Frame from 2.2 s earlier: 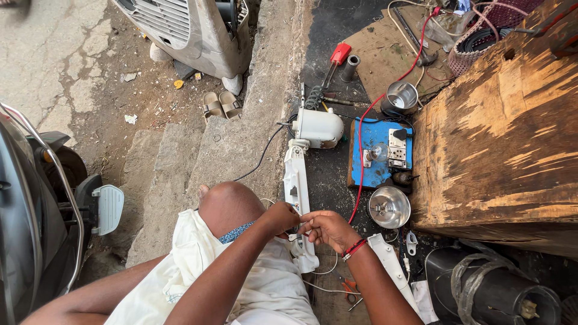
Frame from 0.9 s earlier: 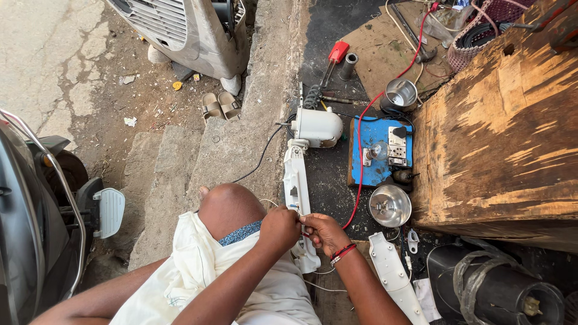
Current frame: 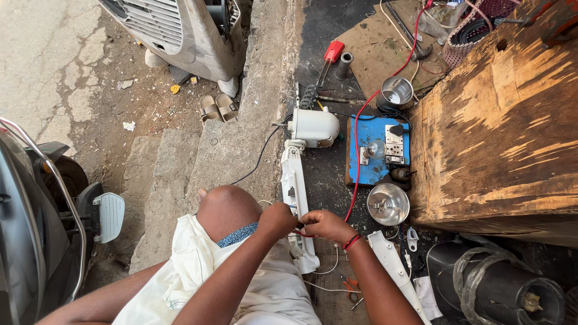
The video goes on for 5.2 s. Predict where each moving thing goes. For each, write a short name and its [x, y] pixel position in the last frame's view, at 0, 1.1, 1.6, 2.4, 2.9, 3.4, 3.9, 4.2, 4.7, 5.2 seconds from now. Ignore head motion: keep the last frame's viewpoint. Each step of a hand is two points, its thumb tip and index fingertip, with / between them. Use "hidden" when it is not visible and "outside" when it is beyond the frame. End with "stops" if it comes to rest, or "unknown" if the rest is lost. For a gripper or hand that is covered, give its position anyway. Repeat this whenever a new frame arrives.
black electrical tape roll: hidden [307, 235] [308, 237] [300, 221] [292, 212] hidden hidden hidden [307, 222] [306, 223]
left hand: [297, 219]/[291, 220] [300, 224]/[295, 225] [300, 222]/[296, 222] [309, 239]/[298, 225] [310, 219]/[299, 228] [294, 215]/[283, 208] [291, 222]/[288, 218] [288, 223]/[287, 216] [290, 217]/[285, 215] [291, 222]/[286, 218]
right hand: [294, 230]/[290, 226] [297, 222]/[294, 228] [297, 220]/[293, 226] [304, 217]/[296, 210] [290, 217]/[286, 216] [291, 217]/[287, 214] [289, 215]/[286, 213] [287, 212]/[282, 210] [292, 226]/[293, 211] [292, 230]/[299, 224]

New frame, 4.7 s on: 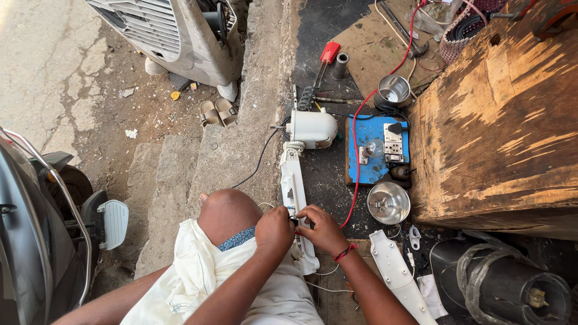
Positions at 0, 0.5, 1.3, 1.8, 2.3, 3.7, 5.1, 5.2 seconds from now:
black electrical tape roll: [307, 223] [306, 224] [303, 232] [310, 235] [307, 229] [288, 221] [296, 222] [297, 223]
right hand: [292, 227]/[293, 213] [293, 232]/[300, 225] [294, 223]/[297, 221] [299, 224]/[293, 227] [302, 208]/[301, 224] [295, 222]/[294, 218] [289, 222]/[294, 222] [290, 222]/[296, 223]

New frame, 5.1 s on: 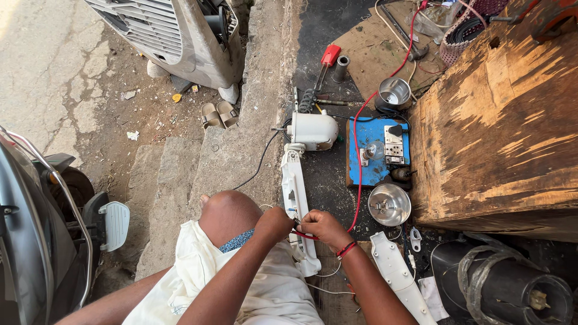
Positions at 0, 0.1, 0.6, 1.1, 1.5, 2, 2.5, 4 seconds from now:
black electrical tape roll: [297, 224] [298, 224] [301, 226] [310, 236] [311, 230] [302, 213] [293, 209] hidden
right hand: [290, 224]/[295, 224] [291, 223]/[297, 224] [294, 223]/[297, 212] [301, 222]/[295, 226] [303, 213]/[299, 224] [312, 199]/[296, 220] [301, 219]/[297, 212] [289, 226]/[291, 225]

